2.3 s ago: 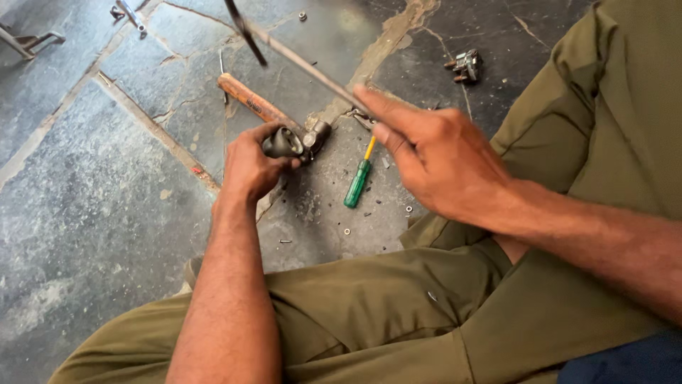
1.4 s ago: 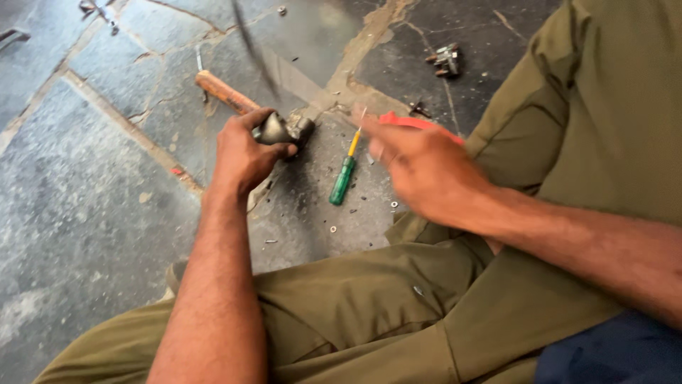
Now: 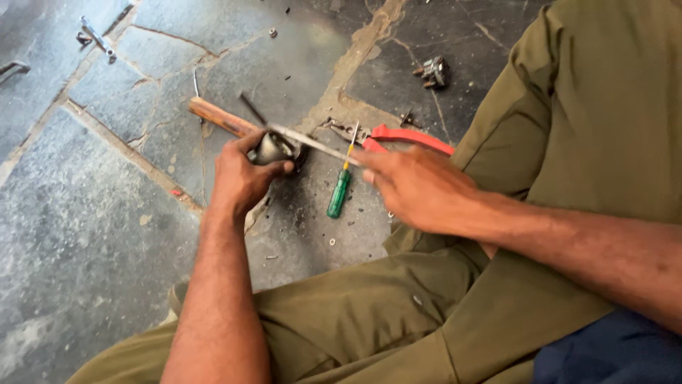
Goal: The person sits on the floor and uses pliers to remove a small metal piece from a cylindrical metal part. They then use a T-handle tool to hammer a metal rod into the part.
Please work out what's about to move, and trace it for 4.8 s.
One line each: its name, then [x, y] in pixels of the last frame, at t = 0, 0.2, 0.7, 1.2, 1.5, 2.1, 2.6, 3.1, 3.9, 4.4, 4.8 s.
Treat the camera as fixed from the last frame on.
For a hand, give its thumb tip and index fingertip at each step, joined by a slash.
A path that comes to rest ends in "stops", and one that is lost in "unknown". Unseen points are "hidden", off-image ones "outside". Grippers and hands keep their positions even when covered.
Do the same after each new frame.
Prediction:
cylindrical metal part: [273, 147] [272, 149] [195, 80] [166, 137] [217, 154] [263, 140] [267, 164] [201, 150] [266, 150] [287, 156] [258, 189]
metal T-handle wrench: [336, 154] [337, 95] [364, 91] [370, 112] stops
red-handled pliers: [382, 137] [382, 137] [382, 137] [361, 134] [285, 199] [312, 193] [341, 220] [329, 181] [325, 209] [335, 205] [329, 257]
green and yellow screwdriver: [343, 182] [343, 182] [343, 182] [335, 189] [329, 191] [313, 199] [292, 208] stops
left hand: [291, 168]/[270, 130] [290, 170]/[269, 137] [227, 91]/[189, 62] [84, 139]/[154, 112] [178, 129]/[193, 135] [243, 110]/[247, 118] [260, 122]/[264, 129] [178, 112]/[194, 114] [252, 115]/[257, 129] [272, 123]/[276, 131] [271, 156]/[275, 158]
right hand: [369, 177]/[354, 159] [372, 124]/[363, 107] [377, 149]/[394, 97] [353, 147]/[356, 148] [295, 206]/[279, 195] [313, 192]/[302, 200] [336, 219]/[354, 252] [324, 187]/[322, 213] [317, 201]/[324, 228] [324, 200]/[338, 231] [345, 251]/[353, 283]

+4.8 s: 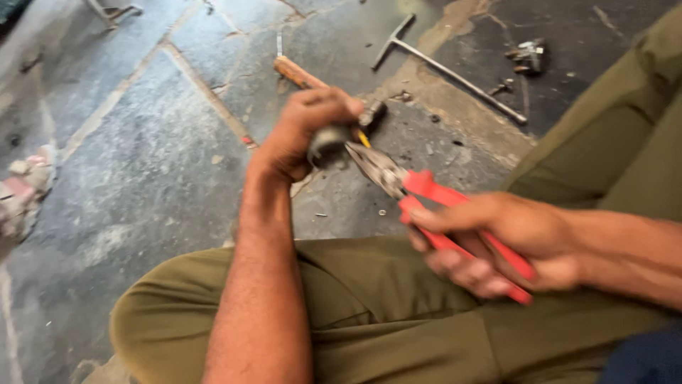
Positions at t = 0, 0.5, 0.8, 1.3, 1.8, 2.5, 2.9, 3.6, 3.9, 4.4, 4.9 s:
cylindrical metal part: [328, 144] [329, 111] [345, 110] [364, 124] [362, 125] [305, 70] [329, 65] [341, 96] [338, 97] [338, 82] [355, 84]
red-handled pliers: [418, 195] [404, 159] [403, 150] [435, 158] [466, 159] [384, 132] [388, 110] [461, 161] [500, 289] [399, 135] [429, 135]
left hand: [347, 113]/[349, 116] [317, 70]/[321, 84] [341, 69]/[343, 83] [370, 84]/[365, 99] [367, 78]/[375, 92] [272, 22]/[304, 38] [312, 14]/[338, 35] [364, 76]/[362, 67] [322, 50]/[337, 66] [321, 35]/[340, 49] [352, 32]/[359, 50]
right hand: [414, 209]/[416, 243] [402, 172]/[380, 180] [399, 159]/[380, 173] [421, 171]/[432, 204] [467, 182]/[465, 229] [379, 152]/[369, 159] [375, 128]/[368, 133] [460, 189]/[479, 216] [531, 359]/[551, 379] [384, 156]/[385, 176] [413, 157]/[419, 185]

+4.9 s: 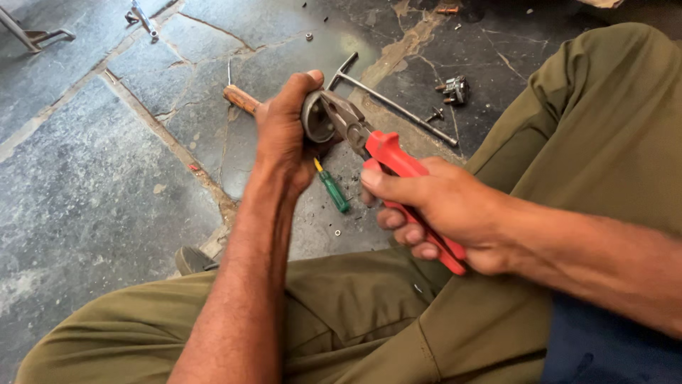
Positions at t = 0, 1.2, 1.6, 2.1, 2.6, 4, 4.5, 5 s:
cylindrical metal part: [318, 115] [313, 119] [320, 114] [318, 118] [305, 105] [299, 114] [310, 123] [289, 114]
red-handled pliers: [382, 156] [369, 153] [375, 147] [378, 155] [413, 164] [385, 163] [385, 137] [344, 153]
left hand: [316, 72]/[321, 87] [306, 78]/[317, 91] [299, 66]/[320, 86] [308, 77]/[308, 87] [322, 82]/[296, 55] [305, 79]/[303, 72] [295, 87]/[300, 94] [264, 83]/[274, 91]
right hand: [369, 174]/[375, 199] [356, 169]/[350, 180] [371, 184]/[360, 185] [365, 185]/[384, 209] [404, 195]/[431, 203] [370, 183]/[396, 216] [392, 151]/[381, 186] [338, 168]/[322, 199]

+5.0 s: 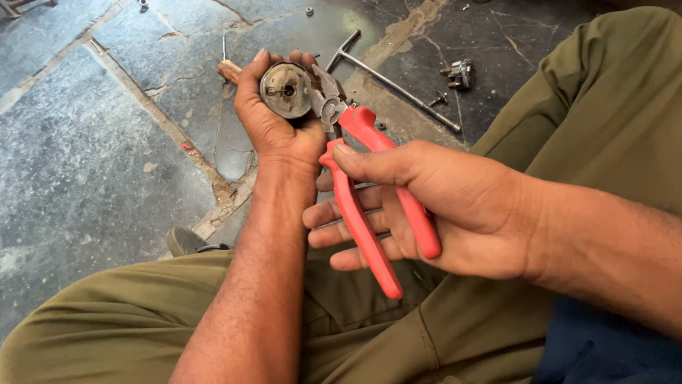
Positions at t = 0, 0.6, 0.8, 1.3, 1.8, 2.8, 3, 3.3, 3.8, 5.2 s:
cylindrical metal part: [287, 90] [287, 89] [285, 86] [291, 79] [286, 98] [307, 92] [272, 99] [270, 92] [283, 89] [266, 96]
red-handled pliers: [348, 133] [342, 125] [349, 128] [391, 161] [374, 155] [404, 146] [363, 125] [331, 135] [342, 127] [324, 135]
left hand: [260, 54]/[271, 64] [262, 46]/[272, 54] [259, 38]/[266, 44] [313, 50]/[291, 23] [241, 43]/[278, 70] [313, 58]/[303, 49] [235, 64]/[254, 64] [232, 56]/[253, 62] [250, 58]/[267, 68] [226, 60]/[261, 69]
right hand: [341, 149]/[322, 183] [334, 141]/[309, 165] [337, 145]/[327, 179] [385, 201]/[402, 207] [371, 177]/[357, 185] [389, 170]/[413, 207] [361, 144]/[345, 169] [324, 151]/[314, 189] [336, 144]/[333, 179] [321, 141]/[319, 177]

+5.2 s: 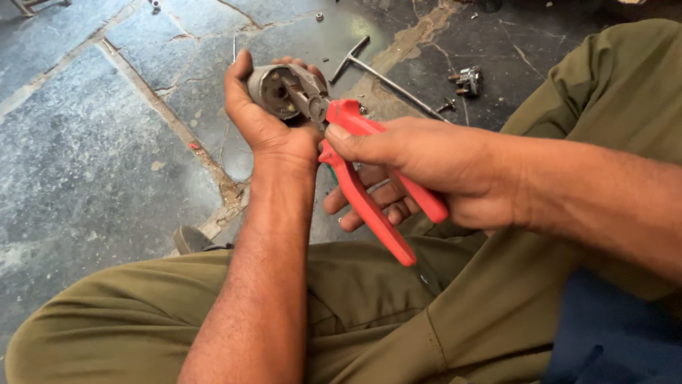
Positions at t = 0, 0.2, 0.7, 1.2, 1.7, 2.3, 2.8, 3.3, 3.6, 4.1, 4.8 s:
cylindrical metal part: [277, 92] [288, 86] [318, 94] [326, 98] [307, 95] [313, 94] [329, 94] [301, 108] [300, 97] [314, 92] [335, 110]
red-handled pliers: [339, 129] [344, 115] [384, 128] [446, 141] [374, 145] [367, 125] [398, 133] [422, 115] [379, 128] [395, 126] [420, 123]
left hand: [238, 55]/[273, 64] [253, 55]/[285, 63] [293, 53]/[302, 66] [322, 53]/[340, 53] [276, 62]/[313, 68] [286, 58]/[323, 70] [315, 50]/[325, 65] [274, 57]/[310, 76] [269, 54]/[302, 61] [300, 36]/[312, 54] [334, 59]/[340, 76]
right hand: [337, 134]/[331, 171] [342, 117]/[342, 155] [378, 144]/[388, 180] [448, 157]/[462, 204] [362, 161]/[354, 181] [362, 149]/[355, 169] [376, 151]/[399, 184] [417, 130]/[409, 158] [368, 137]/[360, 165] [385, 138]/[377, 163] [436, 116]/[415, 162]

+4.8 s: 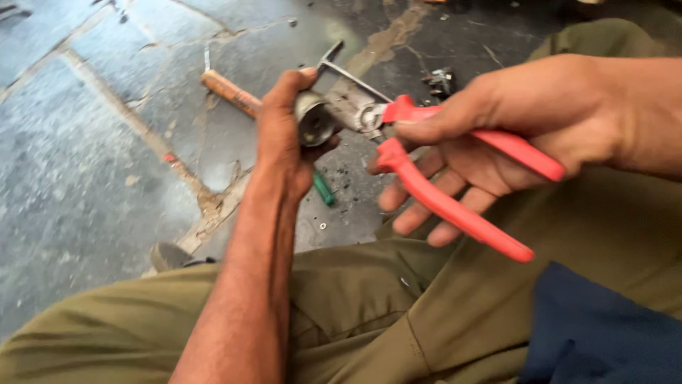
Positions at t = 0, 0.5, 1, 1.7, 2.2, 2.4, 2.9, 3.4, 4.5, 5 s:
cylindrical metal part: [313, 118] [308, 119] [300, 123] [306, 119] [256, 104] [257, 100] [231, 105] [261, 111] [310, 106] [314, 96]
red-handled pliers: [396, 131] [373, 136] [363, 151] [391, 136] [390, 109] [393, 120] [389, 123] [319, 146] [374, 132] [442, 130]
left hand: [309, 68]/[317, 84] [296, 73]/[305, 91] [282, 85]/[296, 101] [289, 72]/[306, 89] [225, 83]/[261, 88] [225, 83]/[258, 81] [187, 74]/[237, 83] [233, 79]/[252, 88] [298, 69]/[299, 88] [292, 47]/[296, 61]
right hand: [412, 124]/[393, 170] [389, 136]/[378, 168] [374, 153]/[357, 179] [385, 139]/[362, 173] [371, 119]/[374, 129] [379, 128]/[381, 138] [376, 137]/[375, 141] [329, 183]/[328, 175] [358, 152]/[387, 175] [435, 154]/[445, 174]

